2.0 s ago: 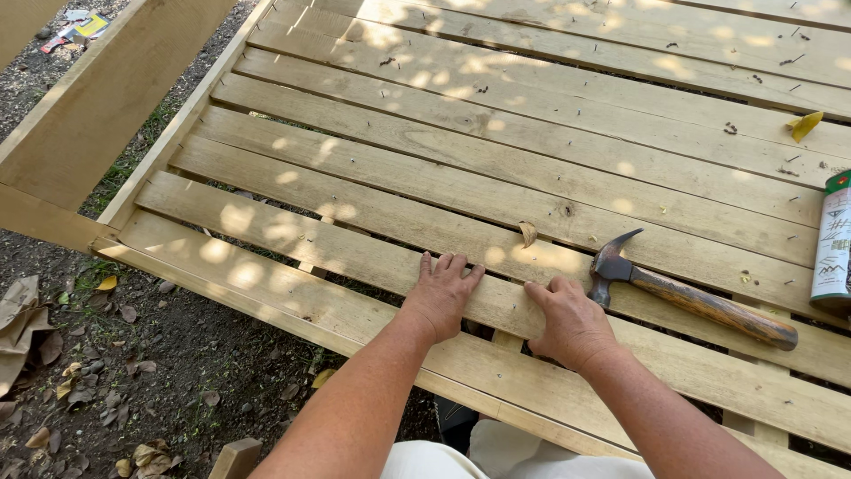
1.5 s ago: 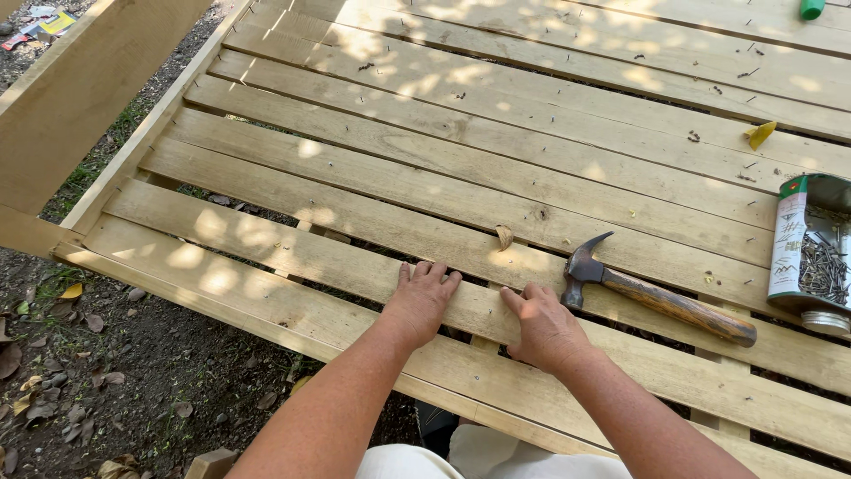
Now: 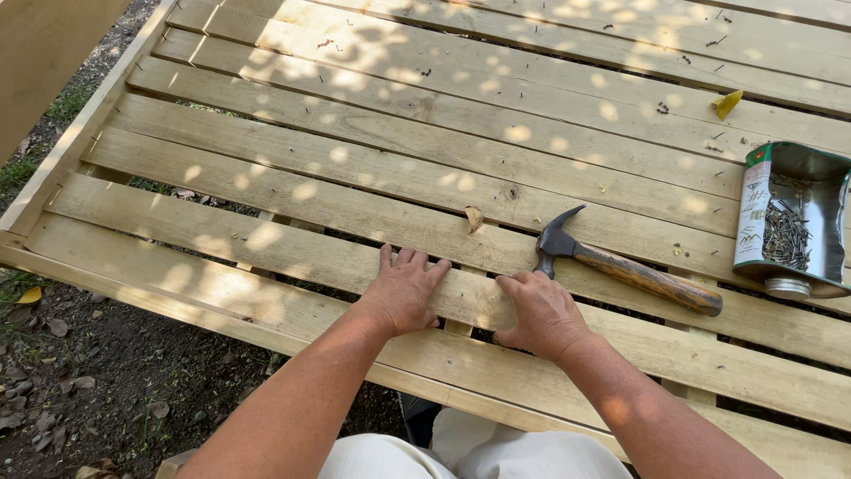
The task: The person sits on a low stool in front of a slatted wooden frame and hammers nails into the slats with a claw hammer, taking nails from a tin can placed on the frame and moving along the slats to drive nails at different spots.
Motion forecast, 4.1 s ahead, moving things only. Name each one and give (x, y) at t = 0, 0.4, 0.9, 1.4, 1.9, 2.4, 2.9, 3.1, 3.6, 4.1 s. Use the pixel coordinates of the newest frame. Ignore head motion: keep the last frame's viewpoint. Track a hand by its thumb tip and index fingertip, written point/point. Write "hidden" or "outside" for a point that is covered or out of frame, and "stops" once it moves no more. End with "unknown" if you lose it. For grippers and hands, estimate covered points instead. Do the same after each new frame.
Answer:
claw hammer with wooden handle: (616, 266) (616, 266) (616, 266) (616, 266) (616, 266) (616, 266) (616, 266) (616, 266) (618, 266) (591, 310)
left hand: (433, 326)/(445, 260) (433, 337)/(444, 271) (435, 342)/(442, 265) (444, 273)/(430, 273) stops
right hand: (503, 334)/(502, 280) (499, 345)/(497, 288) (492, 351)/(497, 286) (493, 350)/(500, 287) (491, 351)/(499, 289) (491, 352)/(498, 287) (485, 364)/(502, 291) (484, 364)/(501, 290) (579, 285)/(582, 252) (577, 323)/(582, 300)

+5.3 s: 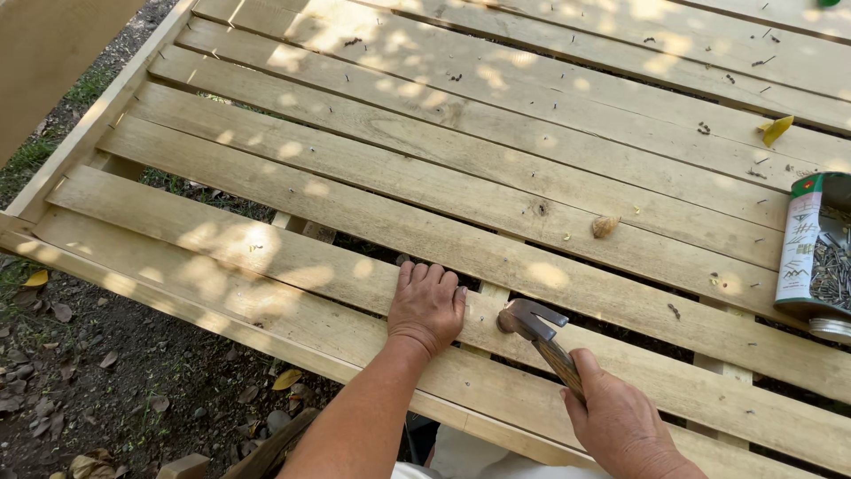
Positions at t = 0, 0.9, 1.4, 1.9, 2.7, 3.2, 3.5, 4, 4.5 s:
claw hammer with wooden handle: (556, 357) (554, 339) (534, 326) (443, 315) (456, 327) (455, 321) (503, 302) (547, 294) (541, 302)
left hand: (462, 288)/(449, 286) (384, 259)/(328, 239) (384, 253)/(340, 230) (366, 271)/(339, 234) (364, 271)/(341, 233) (364, 274)/(341, 235) (366, 274)/(343, 233) (454, 302)/(424, 251) (485, 331)/(467, 282)
right hand: (565, 392)/(572, 368) (567, 385)/(580, 365) (540, 363)/(552, 333) (469, 349)/(476, 339) (466, 355)/(489, 349) (468, 359)/(492, 353) (492, 335)/(509, 331) (555, 304)/(566, 311) (595, 359)/(631, 340)

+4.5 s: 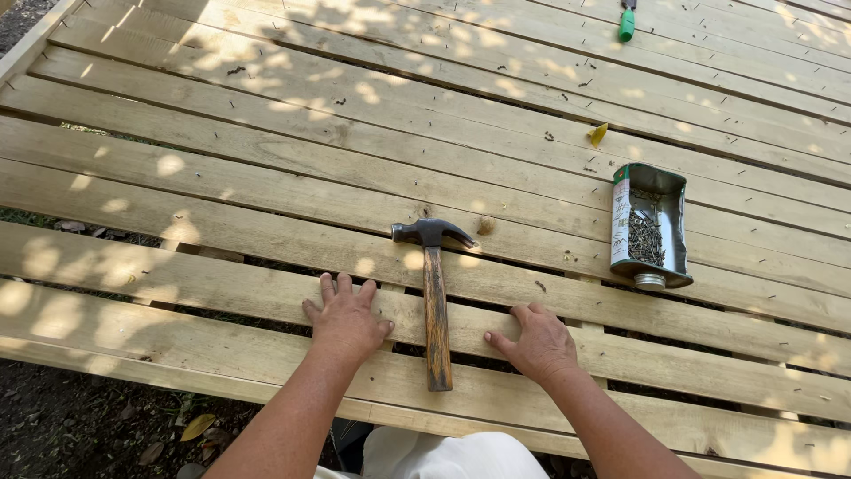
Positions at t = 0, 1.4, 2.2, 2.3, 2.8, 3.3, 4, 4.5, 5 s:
claw hammer with wooden handle: (435, 290) (435, 290) (435, 290) (435, 290) (435, 290) (436, 292) (451, 291) (438, 307) (424, 317)
left hand: (388, 326)/(369, 285) (383, 335)/(375, 289) (370, 359)/(373, 280) (360, 374)/(373, 281) (357, 383)/(365, 277) (372, 341)/(362, 272) (371, 338)/(364, 264) stops
right hand: (487, 336)/(516, 316) (488, 364)/(504, 309) (481, 340)/(488, 309) (474, 337)/(482, 308) (459, 355)/(462, 301) (432, 329)/(451, 322) (442, 316)/(440, 309) (440, 348)/(464, 349) (429, 356)/(451, 359)

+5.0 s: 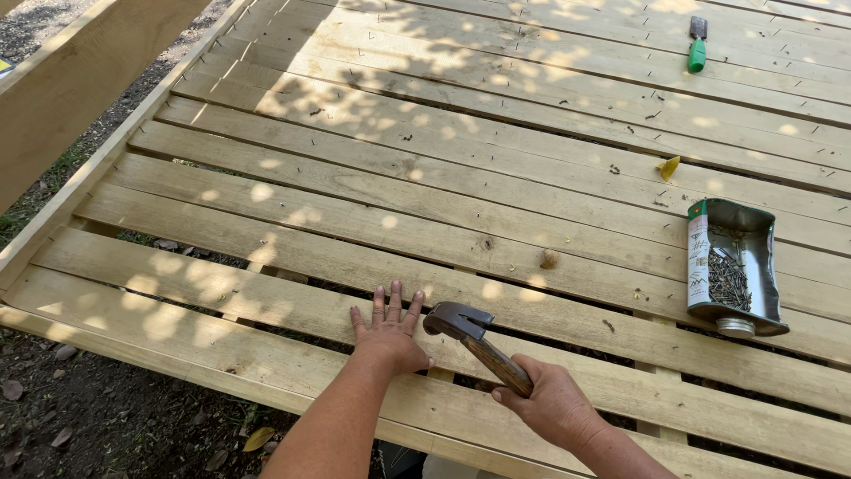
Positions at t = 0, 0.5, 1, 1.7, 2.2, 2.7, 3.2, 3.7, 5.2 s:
claw hammer with wooden handle: (487, 351) (483, 350) (472, 327) (402, 311) (400, 309) (360, 285) (328, 288) (332, 295) (315, 285)
long wooden slat: (445, 347) (445, 348) (444, 345) (447, 341) (444, 347) (438, 347) (434, 344) (413, 330) (426, 345)
left hand: (432, 364)/(420, 293) (433, 362)/(422, 293) (420, 349)/(406, 289) (353, 303)/(345, 303) (356, 309)/(349, 306) (350, 321)/(349, 315) (218, 265)/(181, 241) (231, 263)/(178, 244) (240, 269)/(232, 283)
right hand: (490, 392)/(513, 397) (493, 397)/(511, 400) (472, 373)/(487, 370) (401, 353)/(416, 343) (396, 354)/(415, 358) (351, 329)/(370, 339) (325, 323)/(346, 334) (332, 336)/(353, 344) (320, 321)/(338, 328)

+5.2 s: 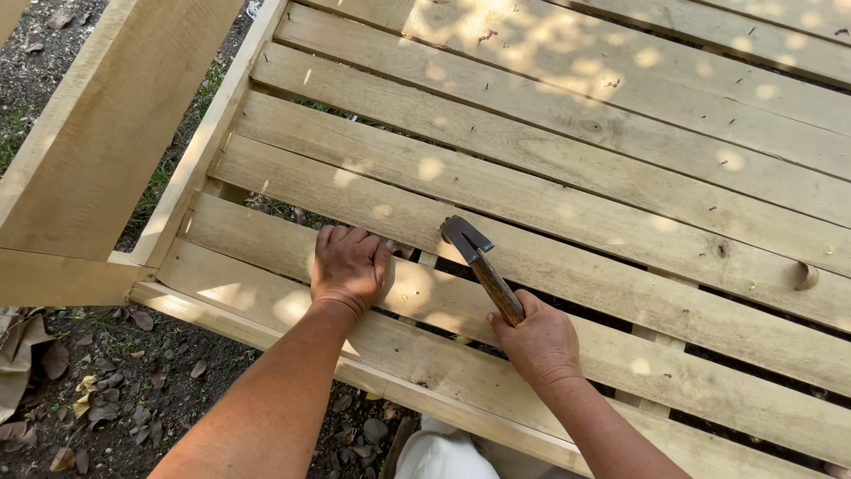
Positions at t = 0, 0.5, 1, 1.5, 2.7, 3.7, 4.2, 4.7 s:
claw hammer with wooden handle: (488, 275) (488, 273) (493, 319) (494, 322) (498, 319) (495, 320) (497, 320) (487, 338)
left hand: (388, 242)/(375, 255) (400, 243)/(389, 255) (403, 242)/(391, 253) (406, 242)/(394, 257) (406, 238)/(392, 260) (408, 245)/(392, 266) (406, 245)/(391, 265) (406, 243)/(392, 258)
right hand: (490, 315)/(507, 323) (481, 323)/(499, 326) (497, 372)/(518, 383) (501, 377)/(520, 377) (497, 375)/(513, 369) (496, 373)/(511, 371) (492, 370)/(507, 373) (495, 382)/(513, 393)

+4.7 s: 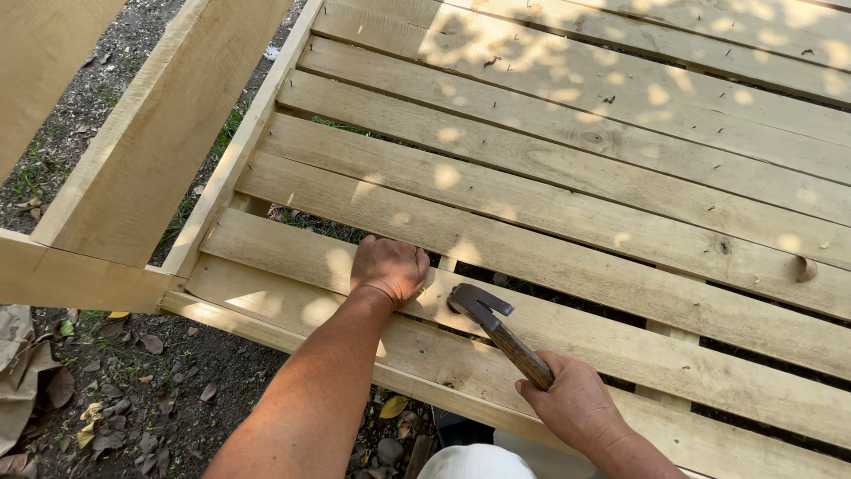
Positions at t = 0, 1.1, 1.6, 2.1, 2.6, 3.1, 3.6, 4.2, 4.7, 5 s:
claw hammer with wooden handle: (505, 339) (504, 331) (512, 332) (511, 331) (501, 321) (502, 318) (501, 316) (501, 322) (497, 324) (496, 317)
right hand: (516, 382)/(534, 393) (516, 376)/(533, 387) (522, 375)/(535, 373) (520, 372)/(535, 378) (502, 358)/(518, 362) (504, 350)/(524, 361) (509, 355)/(521, 354) (515, 355)/(525, 358) (516, 366)/(525, 365) (516, 358)/(524, 359)

